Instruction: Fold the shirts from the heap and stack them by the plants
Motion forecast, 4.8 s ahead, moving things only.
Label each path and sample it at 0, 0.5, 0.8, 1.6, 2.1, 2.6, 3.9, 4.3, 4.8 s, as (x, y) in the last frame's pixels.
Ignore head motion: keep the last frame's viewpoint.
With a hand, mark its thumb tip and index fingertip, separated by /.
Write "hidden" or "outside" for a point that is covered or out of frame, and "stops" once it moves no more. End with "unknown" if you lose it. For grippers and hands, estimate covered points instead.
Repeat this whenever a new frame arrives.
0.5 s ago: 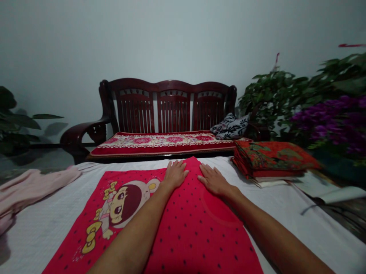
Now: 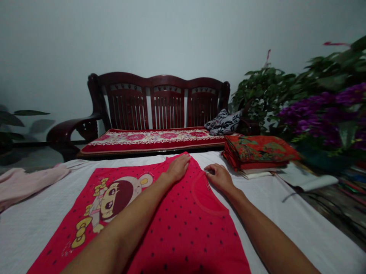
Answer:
red polka-dot cartoon T-shirt: (153, 212) (149, 207) (150, 208) (154, 211) (145, 214) (149, 228) (152, 215) (148, 220) (149, 223)
left hand: (188, 163)/(192, 159) (194, 164)/(194, 158) (200, 171)/(195, 160) (191, 166)/(189, 158) (193, 200)/(196, 194) outside (127, 252)/(134, 218) outside/(132, 243) outside/(160, 265)
right hand: (207, 173)/(205, 170) (207, 172)/(205, 172) (209, 173)/(207, 174) (201, 178)/(199, 168) (209, 177)/(206, 173) (224, 214)/(223, 212) (206, 218)/(201, 197) outside outside

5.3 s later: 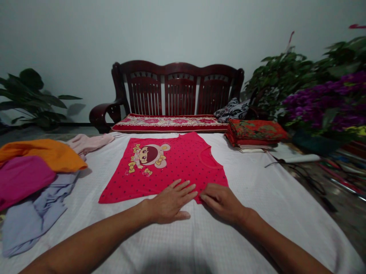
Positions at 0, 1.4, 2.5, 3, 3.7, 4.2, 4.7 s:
red polka-dot cartoon T-shirt: (171, 164) (169, 165) (171, 169) (171, 168) (167, 135) (162, 133) (162, 157)
left hand: (191, 217)/(199, 193) (151, 162)/(152, 156) (132, 139)/(131, 136) (133, 139)/(132, 139) (114, 96)/(114, 97) (100, 139)/(94, 140) (99, 182)/(99, 183)
right hand: (204, 194)/(202, 200) (188, 164)/(186, 156) (204, 137)/(202, 137) (197, 135)/(199, 135) (214, 93)/(214, 96) (222, 127)/(224, 132) (217, 178)/(222, 181)

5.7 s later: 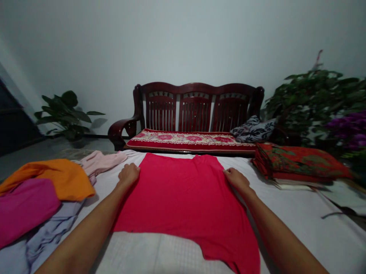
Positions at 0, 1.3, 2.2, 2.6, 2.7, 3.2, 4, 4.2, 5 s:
left hand: (138, 167)/(135, 169) (150, 172)/(149, 166) (149, 177)/(147, 170) (149, 176)/(147, 170) (149, 176)/(147, 170) (194, 199)/(191, 184) (135, 199)/(134, 186) (135, 192)/(131, 181) (156, 160)/(154, 155)
right hand: (225, 170)/(226, 175) (240, 192)/(241, 189) (247, 202)/(251, 210) (252, 221)/(255, 228) (254, 221)/(258, 229) (214, 202)/(214, 187) (215, 206)/(215, 189) (217, 203)/(215, 190) (217, 173)/(218, 165)

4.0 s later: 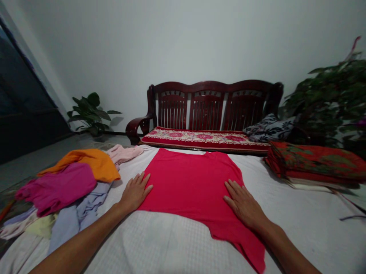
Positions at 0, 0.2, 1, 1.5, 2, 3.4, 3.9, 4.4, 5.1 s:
red polka-dot cartoon T-shirt: (192, 181) (192, 181) (192, 181) (192, 181) (193, 184) (193, 183) (188, 186) (189, 185) (191, 193)
left hand: (151, 186)/(150, 175) (151, 180)/(147, 171) (169, 155)/(167, 150) (166, 153)/(162, 148) (165, 153)/(163, 149) (159, 169)/(158, 173) (158, 152)/(159, 146) (159, 151)/(160, 150) (145, 165)/(146, 164)
right hand: (224, 197)/(224, 183) (225, 195)/(224, 184) (226, 169)/(228, 162) (229, 155)/(228, 155) (226, 153)/(225, 154) (240, 206)/(234, 205) (226, 157)/(226, 152) (224, 156)/(223, 154) (247, 192)/(247, 188)

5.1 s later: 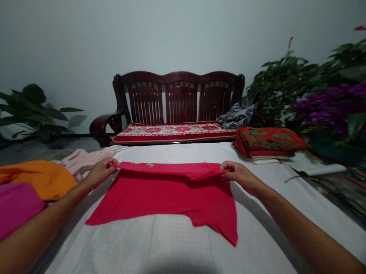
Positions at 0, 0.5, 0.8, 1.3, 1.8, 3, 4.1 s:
red polka-dot cartoon T-shirt: (170, 189) (169, 195) (170, 193) (170, 193) (168, 173) (167, 169) (167, 168)
right hand: (221, 176)/(221, 173) (235, 215)/(237, 209) (236, 206)/(234, 207) (217, 175)/(219, 177) (214, 152)/(216, 153) (222, 173)/(216, 166) (221, 178)/(218, 177)

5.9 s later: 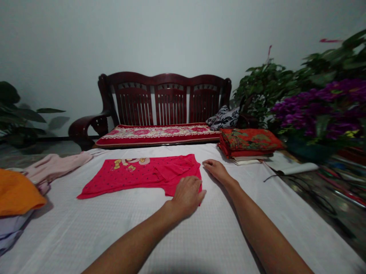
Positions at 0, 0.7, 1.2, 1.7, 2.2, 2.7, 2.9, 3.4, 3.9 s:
left hand: (204, 190)/(203, 186) (208, 201)/(210, 191) (200, 188)/(204, 178) (210, 201)/(207, 185) (211, 205)/(212, 192) (209, 197)/(205, 179) (214, 208)/(212, 189) (158, 173)/(167, 169) (156, 172)/(157, 170)
right hand: (204, 164)/(202, 165) (197, 163)/(198, 166) (196, 162)/(197, 167) (200, 160)/(201, 164) (199, 163)/(201, 164) (197, 164)/(200, 162) (198, 162)/(200, 161) (188, 169)/(186, 171) (179, 169)/(179, 172)

